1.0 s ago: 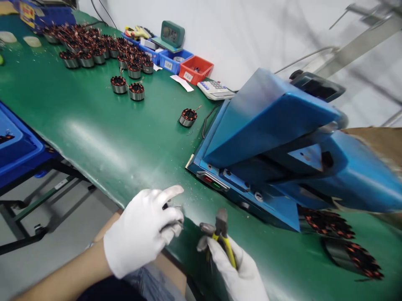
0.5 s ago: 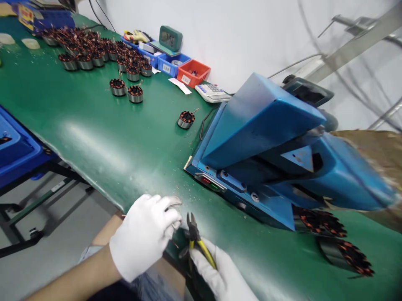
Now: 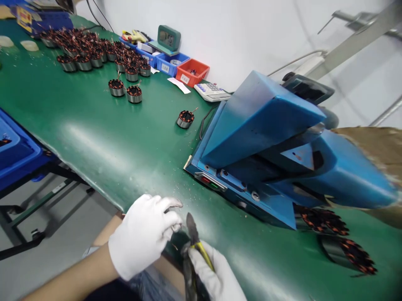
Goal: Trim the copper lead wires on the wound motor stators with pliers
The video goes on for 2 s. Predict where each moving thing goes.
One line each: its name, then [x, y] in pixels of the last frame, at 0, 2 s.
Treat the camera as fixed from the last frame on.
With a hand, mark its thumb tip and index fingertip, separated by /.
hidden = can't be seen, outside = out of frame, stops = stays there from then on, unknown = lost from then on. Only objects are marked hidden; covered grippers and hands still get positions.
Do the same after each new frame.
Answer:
yellow-handled cutting pliers: [195, 242] [199, 215]
left hand: [170, 222]/[176, 228] [175, 200]/[167, 201]
right hand: [194, 245]/[189, 241] [195, 223]/[192, 216]

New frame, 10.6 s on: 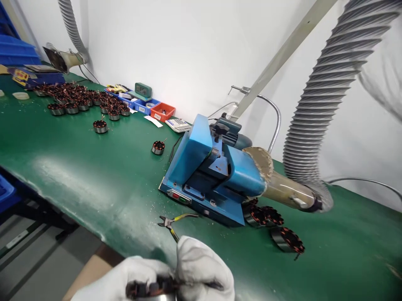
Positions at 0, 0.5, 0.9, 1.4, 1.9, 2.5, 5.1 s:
copper-wound motor stator: [153, 291] [148, 255] [135, 223] [139, 230] [143, 236] hidden [142, 233]
left hand: outside/[172, 298] [161, 271]/[160, 265] [143, 249]/[144, 215] [147, 238]/[159, 220] [148, 229]/[151, 236] [148, 235]/[150, 240] [146, 234]/[158, 213]
right hand: [192, 288]/[191, 279] [212, 249]/[209, 243] [165, 236]/[161, 231] [186, 221]/[187, 214] [155, 232]/[154, 238] [157, 227]/[161, 248] unknown

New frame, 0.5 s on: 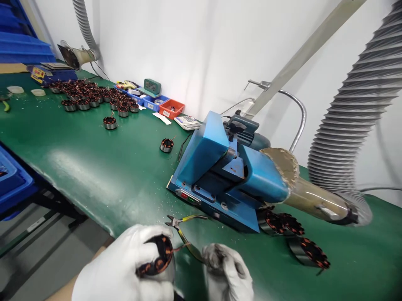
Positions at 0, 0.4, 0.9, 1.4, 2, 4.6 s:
copper-wound motor stator: [155, 257] [142, 222] [146, 229] [150, 235] hidden [150, 233]
left hand: [169, 275]/[167, 268] [150, 249]/[152, 214] [154, 238]/[166, 220] [155, 228]/[158, 235] [155, 235]/[157, 239] [153, 234]/[166, 214]
right hand: [224, 258]/[220, 250] [172, 238]/[169, 232] [195, 225]/[196, 217] [162, 232]/[161, 238] [165, 227]/[168, 249] unknown

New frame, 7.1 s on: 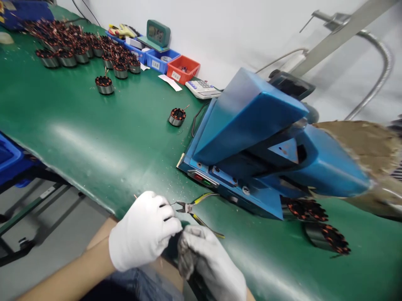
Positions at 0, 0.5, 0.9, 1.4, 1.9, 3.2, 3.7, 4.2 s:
left hand: [173, 228]/[173, 230] [173, 230]/[172, 232] [173, 229]/[172, 232] [172, 226]/[172, 232] [163, 239]/[169, 231] [165, 229]/[168, 232] stops
right hand: [177, 236]/[180, 247] [173, 237]/[176, 252] [175, 235]/[174, 240] [179, 232]/[178, 230] [201, 232]/[199, 232] [177, 238]/[179, 243] [175, 241]/[178, 246] unknown

